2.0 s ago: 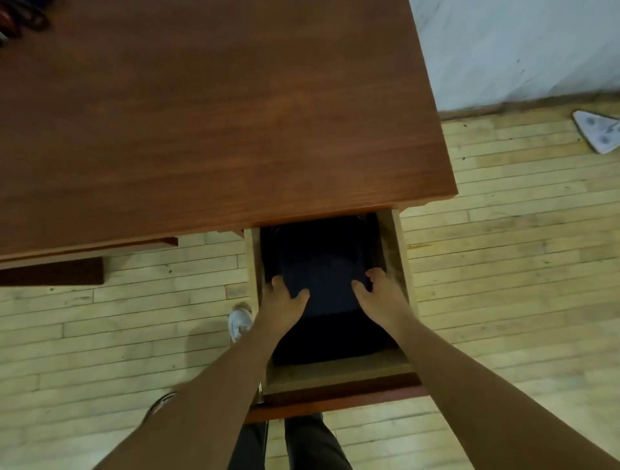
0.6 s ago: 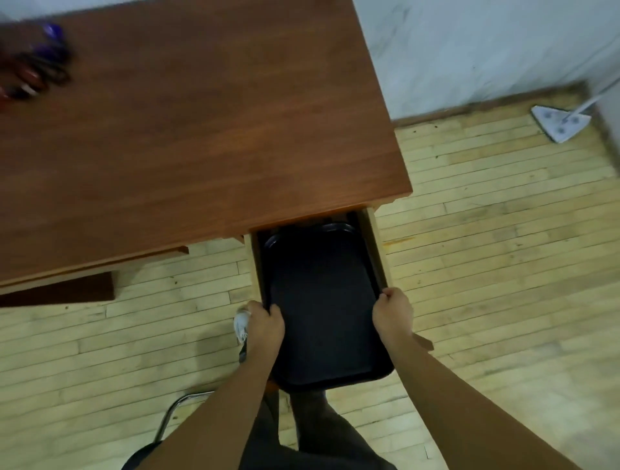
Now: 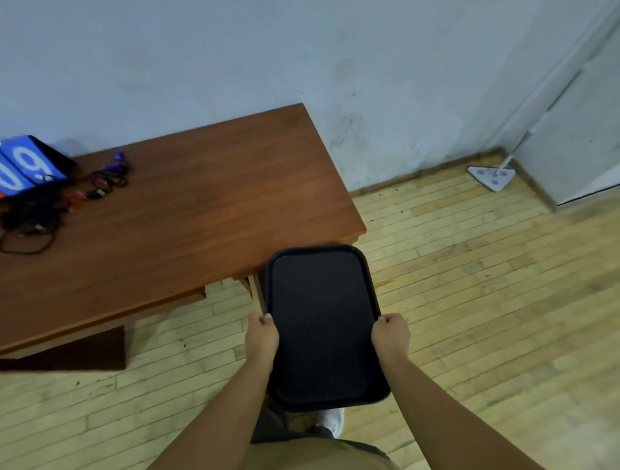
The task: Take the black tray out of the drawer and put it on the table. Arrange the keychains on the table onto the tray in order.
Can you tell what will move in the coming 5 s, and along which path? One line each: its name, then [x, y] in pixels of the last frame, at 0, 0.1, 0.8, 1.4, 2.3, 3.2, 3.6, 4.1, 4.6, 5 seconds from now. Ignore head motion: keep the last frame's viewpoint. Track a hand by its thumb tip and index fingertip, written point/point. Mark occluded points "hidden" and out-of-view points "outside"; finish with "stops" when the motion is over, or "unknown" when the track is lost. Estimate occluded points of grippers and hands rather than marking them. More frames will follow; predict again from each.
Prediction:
black tray: [324, 326] [323, 317] [220, 252] [152, 245] [143, 239] [141, 239] stops
left hand: [264, 315]/[270, 320] [262, 306]/[267, 309] [160, 265]/[168, 263] [105, 269]/[102, 266] [75, 222]/[70, 226] [68, 250]/[71, 261] [66, 258]/[69, 267] [34, 206]/[35, 213] [76, 199]/[77, 194] [77, 200]/[77, 197]
right hand: [383, 322]/[377, 321] [384, 313]/[378, 312] [275, 228]/[273, 229] [191, 215]/[195, 216] [196, 237]/[217, 236] [184, 196]/[198, 197] [172, 195]/[186, 199] [105, 180]/[121, 175] [86, 192]/[91, 186] [95, 198]/[101, 192]

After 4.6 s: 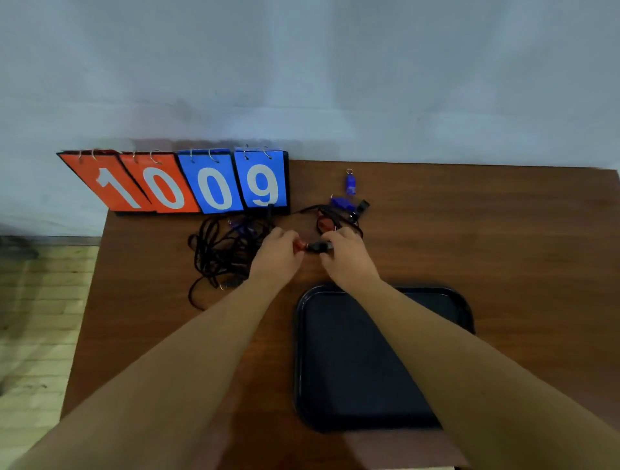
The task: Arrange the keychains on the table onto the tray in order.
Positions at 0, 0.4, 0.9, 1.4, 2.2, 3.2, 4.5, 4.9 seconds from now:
red whistle keychain: [299, 245] [298, 245] [305, 277] [330, 329] [321, 310] [318, 312] [312, 311] [312, 311]
black whistle keychain: [319, 247] [321, 250] [357, 276] [387, 326] [357, 316] [336, 309] hidden hidden
blue whistle keychain: [242, 231] [242, 231] [242, 231] [242, 231] [242, 231] [242, 231] [242, 231] [250, 243]
tangled bunch of black cords: [228, 252] [228, 252] [228, 252] [228, 252] [228, 252] [228, 252] [242, 254] [237, 258]
left hand: [300, 252]/[298, 240] [298, 252]/[294, 242] [312, 283]/[305, 270] [333, 335]/[330, 328] [326, 315]/[315, 314] [313, 320]/[316, 304] [234, 271]/[232, 264] [238, 284]/[235, 271]
right hand: [325, 253]/[324, 237] [324, 256]/[328, 244] [355, 284]/[361, 281] [386, 335]/[384, 316] [353, 324]/[358, 316] [342, 314]/[337, 292] [271, 251]/[268, 239] [238, 234]/[244, 235]

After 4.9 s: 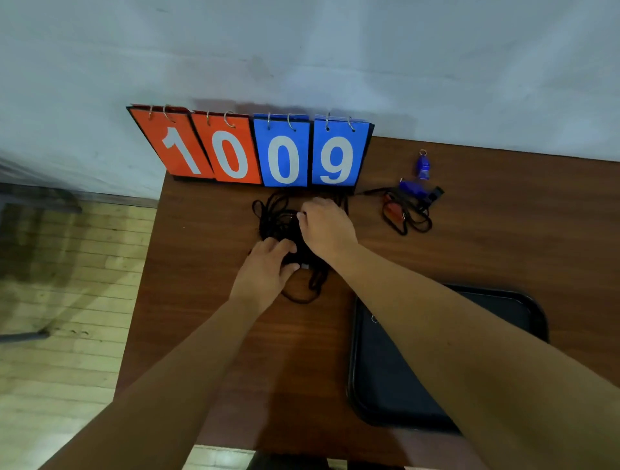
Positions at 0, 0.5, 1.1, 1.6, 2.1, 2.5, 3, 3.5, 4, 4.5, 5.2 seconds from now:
blue whistle keychain: [311, 223] [317, 240] [343, 229] [355, 240] [354, 252] [378, 232] [324, 255] [329, 254] [360, 236] [447, 293] [419, 297]
red whistle keychain: hidden hidden hidden hidden hidden [297, 262] [296, 251] [287, 254] [273, 252] [378, 291] [386, 308]
black whistle keychain: [300, 264] [291, 271] [281, 248] [293, 259] [289, 274] [257, 266] [259, 264] [262, 261] [264, 259] [366, 288] [364, 300]
tangled bunch of black cords: [291, 235] [299, 249] [312, 245] [320, 250] [317, 251] [315, 249] [318, 238] [313, 241] [316, 238] [327, 246] [327, 246]
left hand: [297, 264]/[293, 250] [283, 278]/[282, 264] [287, 258]/[273, 261] [300, 262]/[285, 267] [281, 258]/[292, 261] [263, 265]/[264, 280] [302, 262]/[293, 239] [295, 264]/[286, 251] [289, 250]/[281, 250] [391, 298]/[385, 288] [381, 293]/[381, 294]
right hand: [300, 211]/[304, 212] [323, 246]/[322, 233] [345, 237]/[345, 222] [363, 241]/[363, 233] [351, 245]/[351, 243] [370, 226]/[368, 228] [310, 264]/[313, 243] [321, 259]/[317, 259] [351, 238]/[349, 237] [447, 299]/[439, 290] [419, 304]/[420, 302]

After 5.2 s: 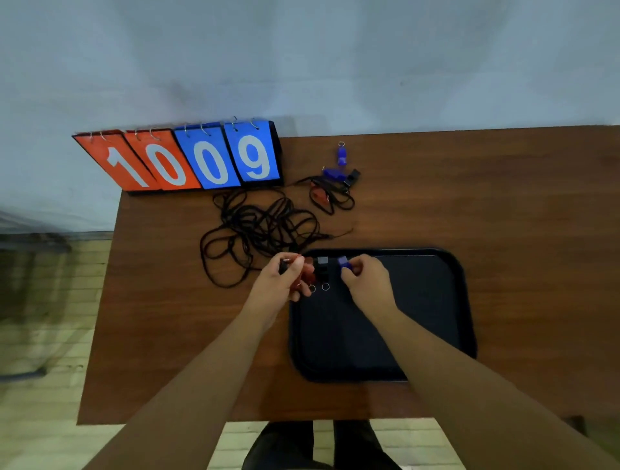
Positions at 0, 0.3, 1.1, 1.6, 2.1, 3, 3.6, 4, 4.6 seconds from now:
red whistle keychain: [304, 270] [298, 269] [329, 246] [360, 261] [352, 262] stops
black whistle keychain: [284, 266] [282, 265] [306, 251] [317, 265] [297, 271] [333, 269] [363, 257] [385, 267] [373, 264]
left hand: [300, 259]/[303, 262] [297, 255]/[305, 255] [327, 251]/[328, 246] [322, 250]/[328, 250] [301, 251]/[305, 251] [332, 268]/[332, 259] [328, 255]/[326, 258] [320, 275]/[317, 256] [324, 273]/[322, 254]
right hand: [345, 269]/[348, 268] [339, 268]/[347, 270] [339, 243]/[337, 240] [363, 256]/[361, 259] [351, 262]/[359, 270] [337, 275]/[336, 267] [354, 256]/[352, 252] [383, 265]/[390, 265] [371, 267]/[379, 261]

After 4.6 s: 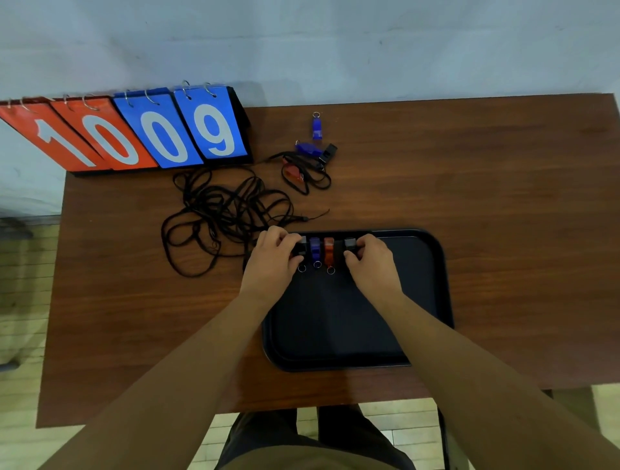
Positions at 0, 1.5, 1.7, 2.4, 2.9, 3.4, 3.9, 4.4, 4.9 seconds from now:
black whistle keychain: [328, 152] [327, 152] [323, 159] [350, 172] [383, 173] [382, 207] [390, 231] [370, 251] [367, 253]
red whistle keychain: [294, 172] hidden [301, 179] [287, 174] [286, 159] [336, 212] [353, 236] [301, 242] [310, 242]
single black lanyard: [307, 171] [307, 171] [307, 171] [318, 186] [329, 188] stops
left hand: [299, 258]/[296, 238] [295, 167]/[298, 159] [296, 176]/[300, 164] [297, 174]/[290, 168] [296, 160]/[295, 153] [368, 211]/[366, 203] [383, 237]/[384, 228] [310, 246]/[311, 241] [316, 238]/[321, 227]
right hand: [349, 251]/[357, 244] [327, 165]/[331, 148] [328, 166]/[318, 151] [341, 176]/[349, 171] [371, 172]/[374, 163] [377, 214]/[376, 195] [397, 233]/[401, 215] [367, 252]/[375, 247] [370, 256]/[371, 245]

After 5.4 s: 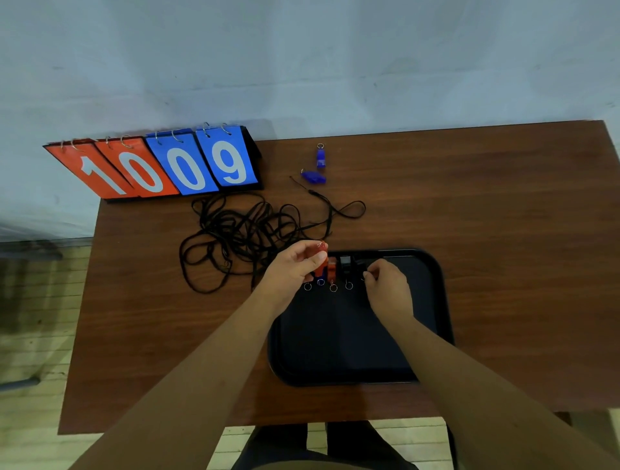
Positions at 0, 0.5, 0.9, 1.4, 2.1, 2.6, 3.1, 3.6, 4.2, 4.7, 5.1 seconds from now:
red whistle keychain: [321, 257] [321, 259] [326, 254] [360, 248] [397, 254] [378, 259] [378, 260] stops
blue whistle keychain: [313, 176] [313, 176] [313, 176] [313, 176] [313, 176] [313, 176] [313, 176] [313, 176] [309, 185] [296, 187] [315, 202]
blue whistle keychain: [321, 158] [321, 158] [321, 158] [321, 158] [321, 158] [321, 158] [321, 158] [321, 158] [321, 158] [316, 184] [373, 187]
left hand: [325, 254]/[329, 246] [324, 253]/[329, 245] [326, 250]/[328, 241] [352, 243]/[352, 239] [367, 257]/[363, 248] [316, 238]/[318, 232] [315, 246]/[319, 248] [309, 192]/[313, 184] [304, 189]/[305, 177] [299, 192]/[292, 188] [326, 210]/[313, 208]
right hand: [368, 272]/[369, 274] [359, 262]/[367, 258] [361, 265]/[371, 264] [364, 254]/[364, 249] [402, 248]/[401, 248] [371, 258]/[382, 260] [371, 261]/[381, 263] [358, 195]/[366, 189] [331, 174]/[310, 153] [316, 188]/[319, 178] [371, 192]/[369, 190]

